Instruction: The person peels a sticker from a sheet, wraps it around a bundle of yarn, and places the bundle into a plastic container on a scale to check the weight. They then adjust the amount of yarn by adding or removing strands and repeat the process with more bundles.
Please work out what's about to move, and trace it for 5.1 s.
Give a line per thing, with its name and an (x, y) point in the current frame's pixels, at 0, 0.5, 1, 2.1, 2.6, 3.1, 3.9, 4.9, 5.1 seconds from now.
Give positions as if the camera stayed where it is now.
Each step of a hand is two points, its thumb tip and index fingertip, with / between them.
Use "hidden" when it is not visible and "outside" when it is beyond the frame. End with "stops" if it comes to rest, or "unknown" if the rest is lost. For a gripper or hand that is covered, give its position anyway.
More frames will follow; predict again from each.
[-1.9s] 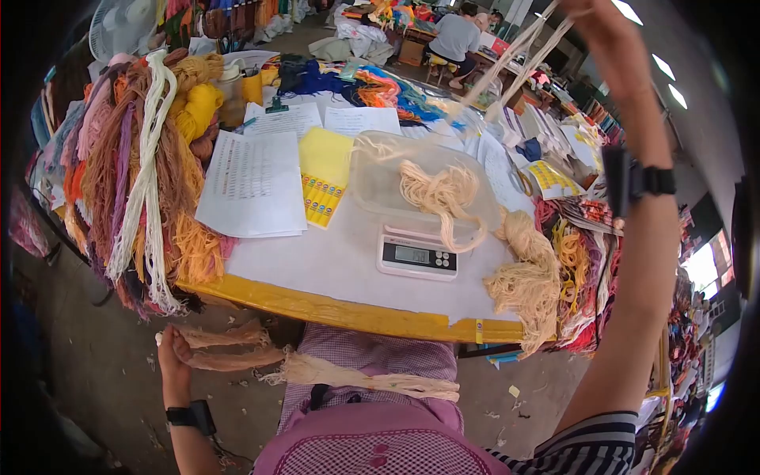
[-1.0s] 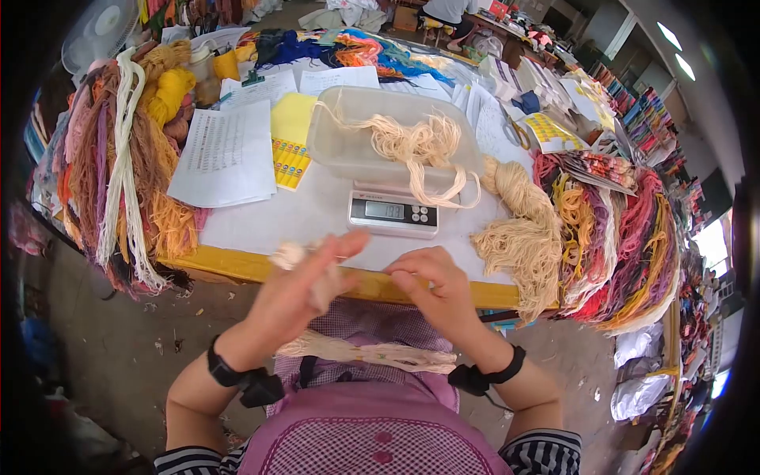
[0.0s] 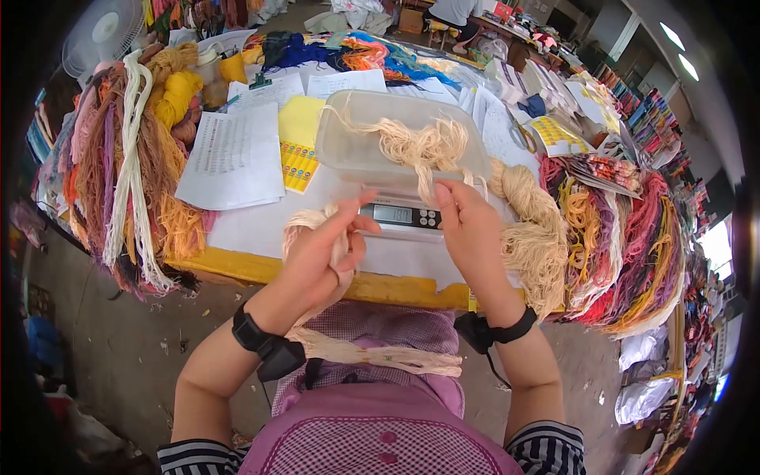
thick cream yarn hank: (311, 232) (313, 227) hidden (309, 216) (360, 283) (368, 281) (359, 278) (337, 286) (338, 294)
thin cream yarn bundle: (424, 145) (423, 144) (424, 143) (419, 166) (444, 227) (448, 222) (437, 223) (436, 227) (433, 233)
small yellow sticker: (473, 300) (473, 300) (473, 300) (473, 300) (473, 300) (473, 300) (412, 305) (400, 301) (399, 311)
right hand: (438, 192)/(440, 190) (447, 188)/(445, 192) (446, 186)/(445, 192) (378, 282)/(381, 277) (474, 313)/(476, 309) (478, 308)/(473, 311) (426, 306)/(428, 291) (411, 312)/(400, 310) (409, 315)/(399, 314)

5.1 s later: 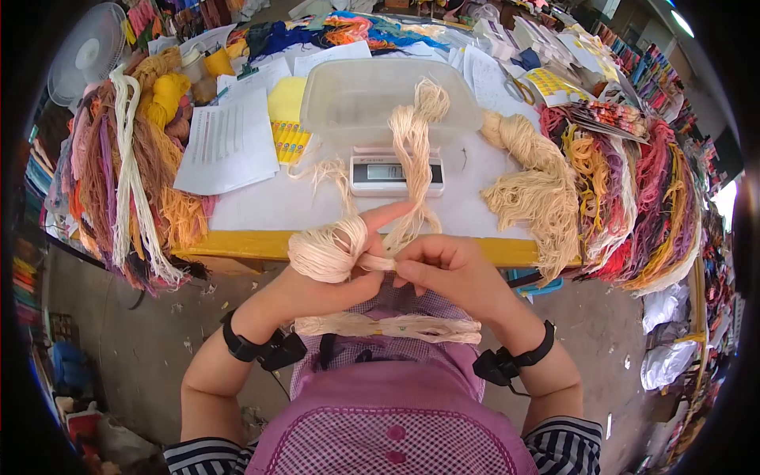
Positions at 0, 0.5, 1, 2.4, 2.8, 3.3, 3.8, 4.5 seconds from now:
thick cream yarn hank: (327, 251) (214, 285) (174, 289) (274, 283) (310, 204) (127, 184) (135, 185) (125, 170)
thin cream yarn bundle: (414, 172) (372, 321) (370, 308) hidden hidden hidden hidden hidden
labelled cream yarn bundle: (387, 328) (387, 328) (387, 328) (387, 328) (387, 328) (387, 328) (387, 328) (415, 309)
small yellow sticker: (394, 265) (444, 329) (384, 309) hidden hidden hidden hidden hidden
left hand: (377, 278)/(400, 206) (252, 293)/(248, 244) (194, 275)/(188, 253) (358, 285)/(379, 229) (280, 229)/(275, 214) unknown
right hand: (404, 267)/(396, 269) (525, 348)/(526, 339) (558, 333)/(561, 332) (330, 249)/(284, 304) (299, 227)/(293, 213) (339, 261)/(322, 240) (399, 330)/(400, 303) (433, 321)/(433, 308)

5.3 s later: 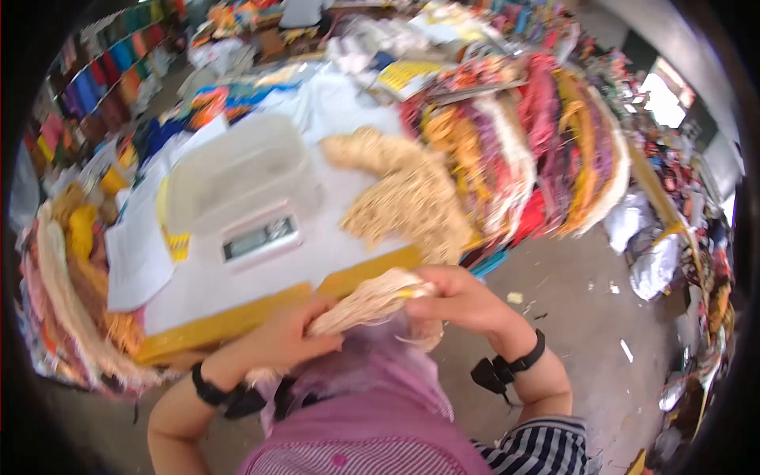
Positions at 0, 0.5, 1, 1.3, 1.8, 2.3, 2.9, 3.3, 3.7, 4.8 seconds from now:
labelled cream yarn bundle: (370, 302) (589, 177) (572, 179) (584, 162) stops
thick tan yarn skein: (404, 190) (404, 190) (404, 190) (387, 188) (322, 223) (215, 275) (230, 335) (252, 337) (267, 334) (263, 337)
left hand: (341, 345)/(342, 312) (311, 299)/(322, 294) (294, 254)/(305, 256) (329, 230)/(340, 225) (299, 211)/(325, 195) (189, 281)/(204, 244) (174, 387)/(177, 371) (108, 303)/(107, 294) (118, 303)/(115, 305) (78, 276)/(83, 278)
right hand: (413, 308)/(400, 295) (634, 76)/(638, 71) (529, 46)/(527, 39) (384, 159)/(385, 132) (350, 232)/(329, 178) (231, 280)/(185, 236) (267, 289)/(253, 257) (255, 311)/(253, 303) (281, 317)/(280, 301) (269, 311)/(269, 299)

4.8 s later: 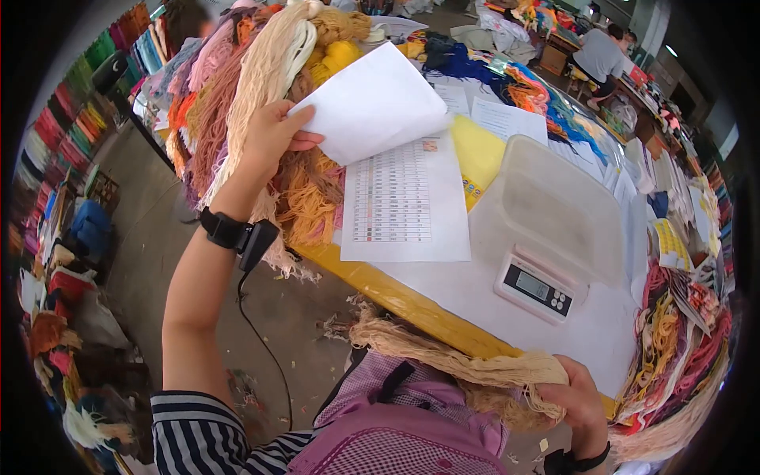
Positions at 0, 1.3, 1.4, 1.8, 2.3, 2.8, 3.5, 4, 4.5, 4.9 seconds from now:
thick tan yarn skein: (469, 368) (475, 385) (482, 389) (435, 377) (433, 366) (431, 364) (437, 366) (496, 412) stops
stapled printed paper sheets: (392, 154) (398, 164) (398, 165) (406, 190) (423, 174) stops
yellow sticker sheet: (476, 158) (476, 158) (476, 158) (476, 158) (476, 158) (464, 156) outside (656, 366) (620, 393) (596, 397)
short strip of yellow stickers: hidden hidden hidden hidden hidden hidden hidden (604, 374) (584, 401) (566, 395)
left hand: (311, 108)/(311, 116) (324, 126)/(316, 135) (324, 127)/(315, 136) (387, 143)/(375, 141) (468, 187)/(467, 185) (450, 150)/(433, 122) outside (633, 314)/(632, 313) (589, 385)/(584, 389) (577, 368)/(569, 382)
right hand: (539, 389)/(532, 368) (558, 443)/(570, 416) (562, 454)/(583, 428) (479, 439)/(494, 422) (472, 422)/(483, 402) (480, 410)/(497, 376) (492, 413)/(496, 391) (612, 395)/(646, 366) (583, 411)/(607, 392) (572, 398)/(583, 396)

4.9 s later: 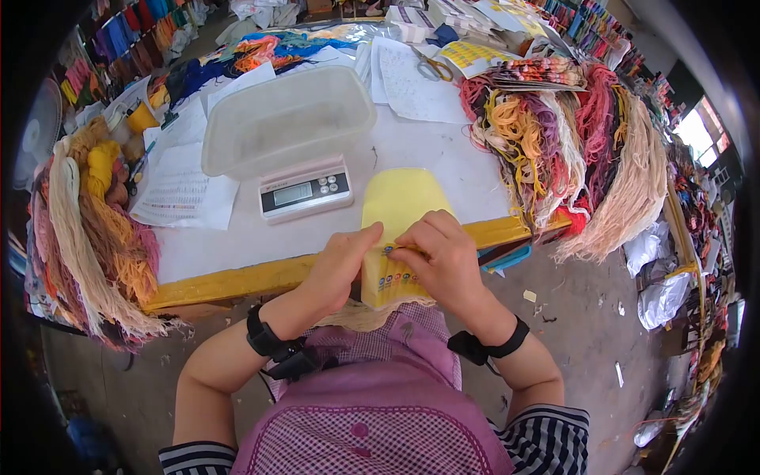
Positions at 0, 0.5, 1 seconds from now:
yellow sticker sheet: (401, 235) (398, 240) (369, 230)
short strip of yellow stickers: (392, 256) (399, 262) (468, 246)
left hand: (376, 225)/(393, 242) (377, 233)/(389, 241) (341, 232)/(353, 236)
right hand: (402, 253)/(408, 243) (416, 261)/(415, 252) (463, 240)/(464, 231)

